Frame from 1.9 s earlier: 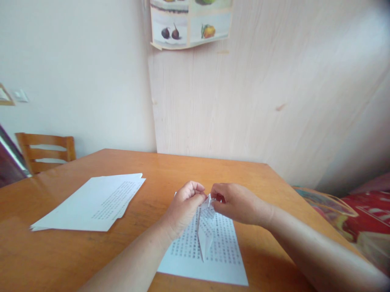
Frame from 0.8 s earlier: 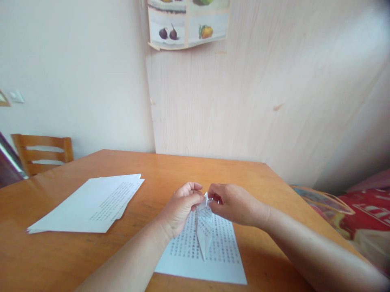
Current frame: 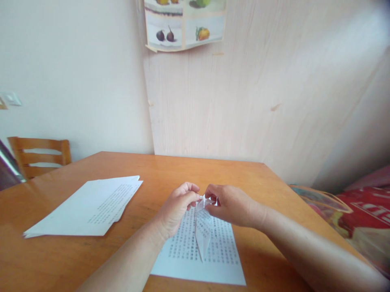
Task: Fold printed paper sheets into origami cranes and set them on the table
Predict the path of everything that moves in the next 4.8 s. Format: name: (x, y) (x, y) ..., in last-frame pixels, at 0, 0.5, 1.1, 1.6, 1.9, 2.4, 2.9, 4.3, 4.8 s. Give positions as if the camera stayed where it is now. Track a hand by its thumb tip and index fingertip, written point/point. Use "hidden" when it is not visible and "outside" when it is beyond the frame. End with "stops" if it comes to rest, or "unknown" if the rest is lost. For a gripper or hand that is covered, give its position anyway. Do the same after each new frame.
folded paper crane: (204, 226) (204, 226) (204, 226) (204, 222) (204, 222) (207, 215) (211, 214) (212, 222) (211, 224)
left hand: (200, 197)/(199, 193) (200, 198)/(198, 192) (195, 199)/(196, 194) (197, 216)/(201, 208) (199, 216)/(202, 211) (203, 207)/(202, 203) (207, 204)/(207, 199) (198, 194)/(201, 194) (199, 193)/(200, 195)
right hand: (212, 206)/(209, 202) (210, 207)/(209, 206) (212, 213)/(208, 200) (220, 214)/(217, 204) (216, 214)/(218, 212) (211, 207)/(212, 204) (212, 205)/(217, 206) (214, 210)/(220, 214) (213, 211)/(220, 215)

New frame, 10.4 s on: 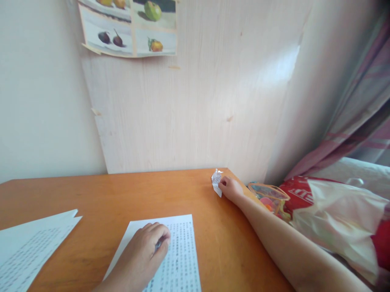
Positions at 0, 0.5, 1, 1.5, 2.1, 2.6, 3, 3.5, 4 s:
printed paper sheet: (159, 253) (159, 253) (159, 253) (159, 253) (159, 253) (159, 253) (159, 253) (164, 263) (165, 262)
left hand: (168, 238)/(167, 247) (167, 238)/(166, 247) (165, 239)/(166, 247) (143, 224)/(146, 228) (147, 219)/(148, 219) (156, 229)/(155, 234) (150, 255)/(152, 249) (153, 266)/(154, 253) (153, 267)/(154, 252)
right hand: (221, 184)/(221, 186) (216, 186)/(216, 190) (215, 187)/(216, 189) (202, 220)/(201, 226) (187, 257)/(185, 250) (193, 250)/(192, 246) (187, 280)/(181, 264) outside/(178, 275) outside/(176, 261)

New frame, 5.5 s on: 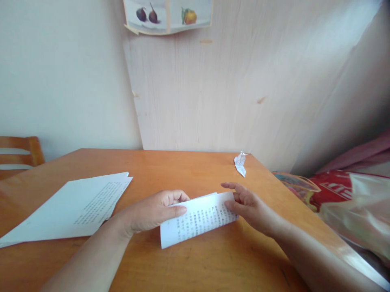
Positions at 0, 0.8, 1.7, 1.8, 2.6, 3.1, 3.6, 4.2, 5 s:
left hand: (189, 208)/(191, 209) (200, 233)/(210, 219) (196, 235)/(210, 224) (196, 236)/(211, 227) (202, 239)/(208, 227) (204, 239)/(207, 228) (205, 242)/(207, 227) (203, 234)/(206, 227) (197, 242)/(208, 229)
right hand: (225, 201)/(221, 188) (227, 200)/(223, 190) (222, 226)/(219, 225) (222, 227)/(221, 229) (223, 230)/(219, 226) (225, 231)/(216, 221) (224, 233)/(216, 221) (225, 233)/(216, 220) (222, 230)/(218, 224)

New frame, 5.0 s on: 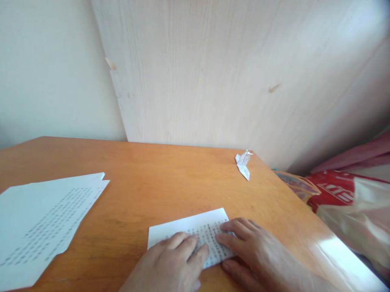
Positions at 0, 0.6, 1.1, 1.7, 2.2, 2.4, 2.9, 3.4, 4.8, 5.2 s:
printed paper sheet: (190, 243) (192, 242) (191, 242) (194, 246) (191, 248) (191, 247) (191, 254) (192, 250) stops
left hand: (194, 277)/(208, 256) (191, 276)/(207, 261) (192, 280)/(208, 262) (204, 258)/(202, 268) (193, 261)/(203, 251) (193, 263)/(202, 250) (195, 264)/(202, 251) (193, 264)/(202, 251) (187, 251)/(204, 251) (181, 248)/(203, 250)
right hand: (227, 260)/(222, 251) (230, 264)/(223, 255) outside/(221, 241) outside/(222, 236) outside/(223, 237) outside/(222, 238) outside/(204, 268) outside/(216, 272) outside outside

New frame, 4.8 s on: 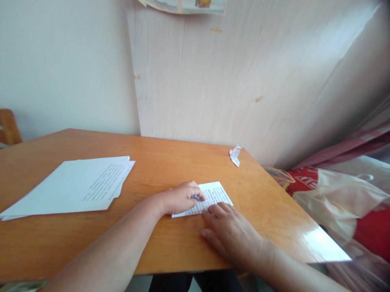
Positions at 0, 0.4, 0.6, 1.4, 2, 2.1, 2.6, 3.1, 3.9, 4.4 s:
printed paper sheet: (200, 200) (200, 199) (200, 200) (199, 201) (198, 201) (197, 201) (203, 204) (211, 247) outside outside
left hand: (194, 203)/(205, 203) (190, 202)/(204, 204) (190, 202)/(204, 203) (191, 202)/(204, 204) (189, 201)/(204, 204) (190, 202)/(204, 203) (201, 211)/(205, 209) (215, 285)/(218, 259) outside outside
right hand: (204, 231)/(205, 224) (191, 241)/(194, 229) (184, 249)/(186, 227) (180, 252)/(183, 225) (235, 216)/(232, 209) (236, 216)/(231, 207) (225, 234)/(220, 217) (248, 272)/(236, 261) outside outside

